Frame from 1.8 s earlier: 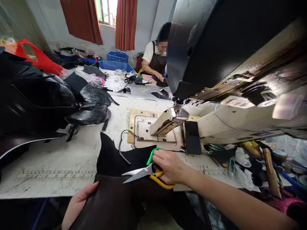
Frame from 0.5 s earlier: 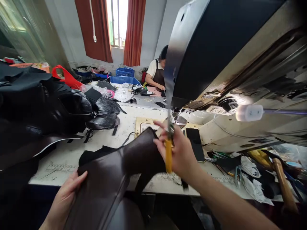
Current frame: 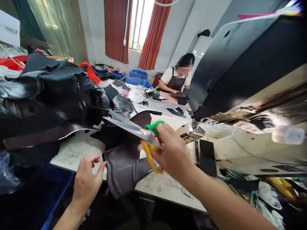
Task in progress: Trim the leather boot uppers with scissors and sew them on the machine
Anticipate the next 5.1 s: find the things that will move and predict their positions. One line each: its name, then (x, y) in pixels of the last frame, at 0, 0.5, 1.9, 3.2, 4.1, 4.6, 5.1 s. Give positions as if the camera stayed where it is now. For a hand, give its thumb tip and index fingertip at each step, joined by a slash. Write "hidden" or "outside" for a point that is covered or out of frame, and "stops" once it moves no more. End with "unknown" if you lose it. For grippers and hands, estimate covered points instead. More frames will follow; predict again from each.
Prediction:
green and yellow scissors: (148, 137) (150, 226) (145, 215) (135, 219) (133, 213) (134, 218) (133, 219)
brown leather boot upper: (127, 157) (134, 144) stops
left hand: (105, 163)/(102, 160) (118, 183)/(123, 180) (117, 177)/(121, 181) (123, 187)/(118, 195) (117, 190)/(118, 195) (117, 192)/(117, 200) (117, 198)/(118, 204)
right hand: (141, 146)/(148, 138) (154, 212)/outside (147, 202)/outside outside (137, 212)/outside outside (136, 213)/outside

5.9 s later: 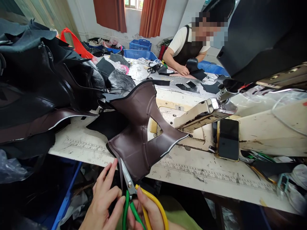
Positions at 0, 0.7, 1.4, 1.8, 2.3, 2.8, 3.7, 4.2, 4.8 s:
green and yellow scissors: (134, 194) (131, 201) (125, 197) (122, 189) (121, 188) (116, 186) (156, 187) (198, 121) (197, 179)
brown leather boot upper: (139, 130) (135, 142) (132, 149) (133, 146) (132, 147) (130, 147) (140, 150) (139, 155) (147, 143)
left hand: (119, 195)/(119, 203) (106, 171)/(106, 176) (107, 181)/(107, 186) (104, 188)/(100, 197) (98, 164)/(98, 168) (99, 167)/(101, 169) (96, 188)/(102, 179) (97, 167)/(95, 151) (158, 174)/(163, 174)
right hand: (139, 184)/(131, 225) (131, 192)/outside (129, 187)/outside (122, 180)/(122, 215) (123, 178)/(121, 214) (120, 175)/(114, 212) outside/(150, 222) (182, 128)/(190, 123) (189, 175)/(188, 175)

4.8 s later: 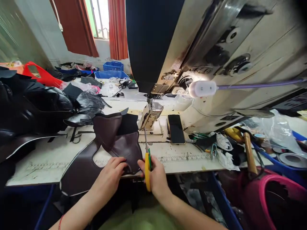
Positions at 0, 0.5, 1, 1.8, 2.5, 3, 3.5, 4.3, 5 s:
green and yellow scissors: (148, 163) (144, 203) (143, 200) (140, 195) (138, 181) (137, 178) (141, 177) (136, 176) (134, 180)
brown leather boot upper: (109, 146) (109, 146) (111, 144) (110, 147) (112, 147) (111, 148) (112, 149) (112, 149) (108, 153)
left hand: (122, 169)/(127, 169) (124, 166)/(124, 167) (123, 166)/(125, 168) (123, 174)/(124, 178) (122, 178)/(123, 184) (120, 180)/(121, 187) (120, 177)/(121, 187) (118, 178)/(119, 187) (104, 163)/(106, 168)
right hand: (139, 161)/(145, 163) (148, 192)/outside (147, 188)/outside (142, 191)/(143, 228) (139, 175)/(144, 206) (140, 170)/(145, 198) (143, 168)/(150, 196) (137, 170)/(144, 198) unknown

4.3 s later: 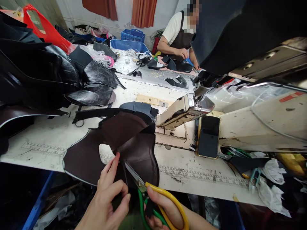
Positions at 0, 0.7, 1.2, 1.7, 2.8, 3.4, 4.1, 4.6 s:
green and yellow scissors: (145, 189) (141, 196) (138, 202) (135, 197) (132, 202) (128, 196) (129, 192) (123, 191)
brown leather boot upper: (119, 146) (113, 151) (112, 155) (113, 155) (117, 157) (116, 156) (112, 155) (110, 154)
left hand: (122, 191)/(122, 203) (106, 163)/(108, 169) (105, 177)/(112, 174) (109, 181)/(116, 181) (109, 194)/(114, 200) (98, 195)/(103, 206) (87, 180)/(84, 193) (92, 169)/(95, 174)

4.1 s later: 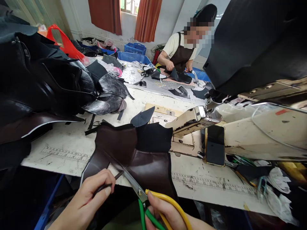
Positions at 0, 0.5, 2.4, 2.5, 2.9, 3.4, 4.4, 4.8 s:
green and yellow scissors: (145, 198) (140, 197) hidden (138, 197) (133, 190) (131, 185) (121, 161) (132, 145)
brown leather boot upper: (130, 160) (126, 159) (133, 165) (133, 164) (132, 162) (132, 161) (129, 145) (121, 163)
left hand: (111, 183)/(108, 196) (111, 174)/(113, 178) (116, 183)/(117, 192) (116, 184)/(116, 193) (113, 188)/(114, 194) (109, 188)/(112, 197) (108, 208)/(106, 210) (76, 198)/(81, 183)

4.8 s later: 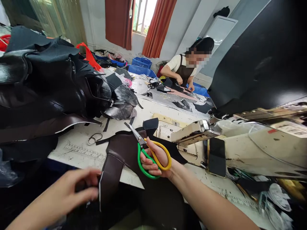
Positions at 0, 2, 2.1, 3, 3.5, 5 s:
green and yellow scissors: (146, 148) hidden hidden (187, 169) (178, 161) (185, 221)
glossy black and brown leather boot upper: (124, 102) (124, 102) (124, 102) (152, 164) (132, 150) (150, 147)
left hand: (97, 191)/(99, 179) (38, 151)/(47, 152) (109, 118)/(117, 114) (161, 203)/(167, 201) (152, 170)/(153, 173) (187, 174)/(188, 173)

